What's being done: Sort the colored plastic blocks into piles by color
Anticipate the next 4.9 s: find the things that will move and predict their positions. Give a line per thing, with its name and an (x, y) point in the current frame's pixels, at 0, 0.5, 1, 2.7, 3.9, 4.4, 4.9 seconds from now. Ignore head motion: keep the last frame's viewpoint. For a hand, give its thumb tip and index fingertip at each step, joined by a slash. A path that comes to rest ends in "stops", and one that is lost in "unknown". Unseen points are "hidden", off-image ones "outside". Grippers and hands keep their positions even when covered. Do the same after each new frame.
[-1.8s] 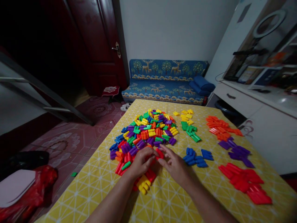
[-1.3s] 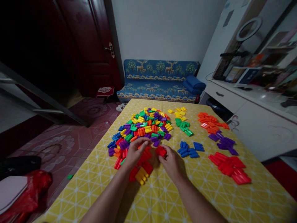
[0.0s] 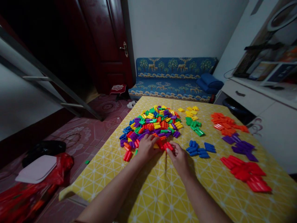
red plastic block: (168, 147) (165, 151) (163, 154) hidden hidden hidden hidden
yellow plastic block: (154, 154) (155, 140) (152, 134) (151, 132) stops
red plastic block: hidden hidden hidden (160, 151) (155, 148) (162, 148) (159, 159)
left hand: (160, 149)/(160, 141) (158, 142)/(157, 132) (153, 137)/(151, 128) (160, 151)/(163, 151) (154, 151)/(159, 147) (161, 149)/(162, 145) (162, 151)/(159, 153)
right hand: (169, 148)/(168, 144) (168, 149)/(167, 140) (166, 151)/(159, 143) unknown

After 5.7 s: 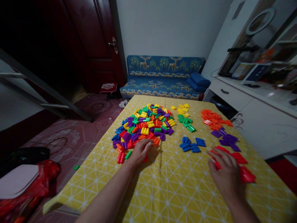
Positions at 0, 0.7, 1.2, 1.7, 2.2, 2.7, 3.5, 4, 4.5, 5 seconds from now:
red plastic block: (146, 159) (146, 151) (213, 150) (211, 154) (207, 159) stops
left hand: (151, 143)/(154, 145) (139, 138)/(146, 137) (143, 139)/(149, 139) (144, 139)/(150, 141) (147, 139)/(151, 143) (151, 143)/(151, 146) (146, 143)/(149, 135) (146, 139)/(149, 137) (152, 142)/(152, 135) (153, 143)/(151, 138)
right hand: (211, 159)/(206, 153) (144, 161)/(143, 158) (206, 148)/(207, 149) (202, 150)/(204, 143) (182, 141)/(183, 135) (161, 142)/(157, 133) (153, 150)/(149, 138) (156, 146)/(154, 139) (163, 139)/(162, 135) (161, 141)/(159, 140)

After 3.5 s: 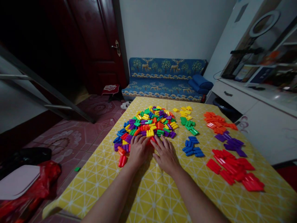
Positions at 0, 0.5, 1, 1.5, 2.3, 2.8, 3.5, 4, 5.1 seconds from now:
bunch of orange blocks: (153, 141) (153, 145) (159, 145) (159, 146) (198, 126) (211, 124) (214, 127) (214, 127) hidden
green plastic block: hidden hidden (160, 133) (160, 133) (160, 133) (160, 133) (164, 131) (185, 130) (186, 132)
left hand: (148, 147)/(151, 139) (148, 142)/(151, 140) (155, 146)/(154, 139) (155, 147)/(153, 142) (157, 150)/(158, 146) (157, 151)/(161, 151) (151, 147)/(154, 143) (151, 147)/(154, 143) (153, 148)/(151, 135)
right hand: (156, 154)/(151, 141) (159, 149)/(156, 142) (166, 143)/(164, 138) (164, 145)/(162, 143) (201, 124)/(198, 126) (207, 123)/(212, 119) (166, 135)/(163, 133) (180, 129)/(180, 124) (164, 138)/(156, 133)

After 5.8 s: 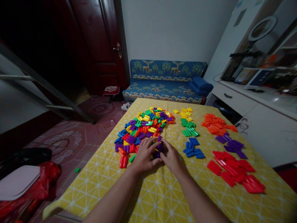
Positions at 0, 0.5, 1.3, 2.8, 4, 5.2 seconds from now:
purple plastic block: hidden hidden (159, 145) (176, 138) (222, 139) hidden
left hand: (162, 160)/(162, 143) (155, 153)/(160, 150) (150, 149)/(157, 148) (150, 148)/(156, 148) stops
right hand: (162, 152)/(161, 138) (163, 150)/(160, 136) (161, 149)/(157, 138) (177, 142)/(177, 136) (185, 154)/(181, 146) unknown

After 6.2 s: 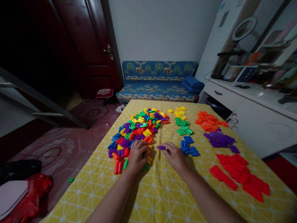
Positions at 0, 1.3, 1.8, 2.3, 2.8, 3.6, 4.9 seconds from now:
purple plastic block: (161, 147) (208, 137) hidden hidden hidden hidden hidden
green plastic block: (145, 167) (145, 167) (145, 167) (148, 160) (152, 153) (180, 131) (180, 132)
left hand: (147, 150)/(152, 150) (142, 146)/(144, 140) (127, 141)/(124, 137) (152, 158)/(151, 146) (151, 153)/(153, 151) (157, 162)/(159, 156) (146, 153)/(150, 143)
right hand: (166, 149)/(161, 145) (168, 150)/(169, 143) (149, 169)/(152, 146) (153, 160)/(154, 144) (155, 157)/(153, 147) (182, 127)/(184, 124) (154, 156)/(153, 147)

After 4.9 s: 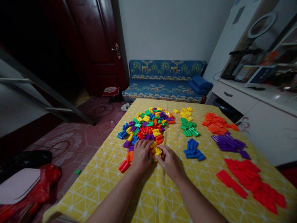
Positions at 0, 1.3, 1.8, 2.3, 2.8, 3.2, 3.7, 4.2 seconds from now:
yellow plastic block: (157, 151) (195, 118) (190, 113) (186, 112) hidden hidden hidden hidden
yellow plastic block: (160, 159) (160, 159) (160, 159) (160, 159) (160, 159) (160, 158) (179, 124) hidden
right hand: (159, 156)/(158, 147) (195, 117)/(196, 116) (189, 112)/(190, 113) (188, 112)/(187, 116) (176, 117)/(174, 117) (158, 162)/(156, 154) (175, 125)/(178, 124) (169, 123)/(171, 120)

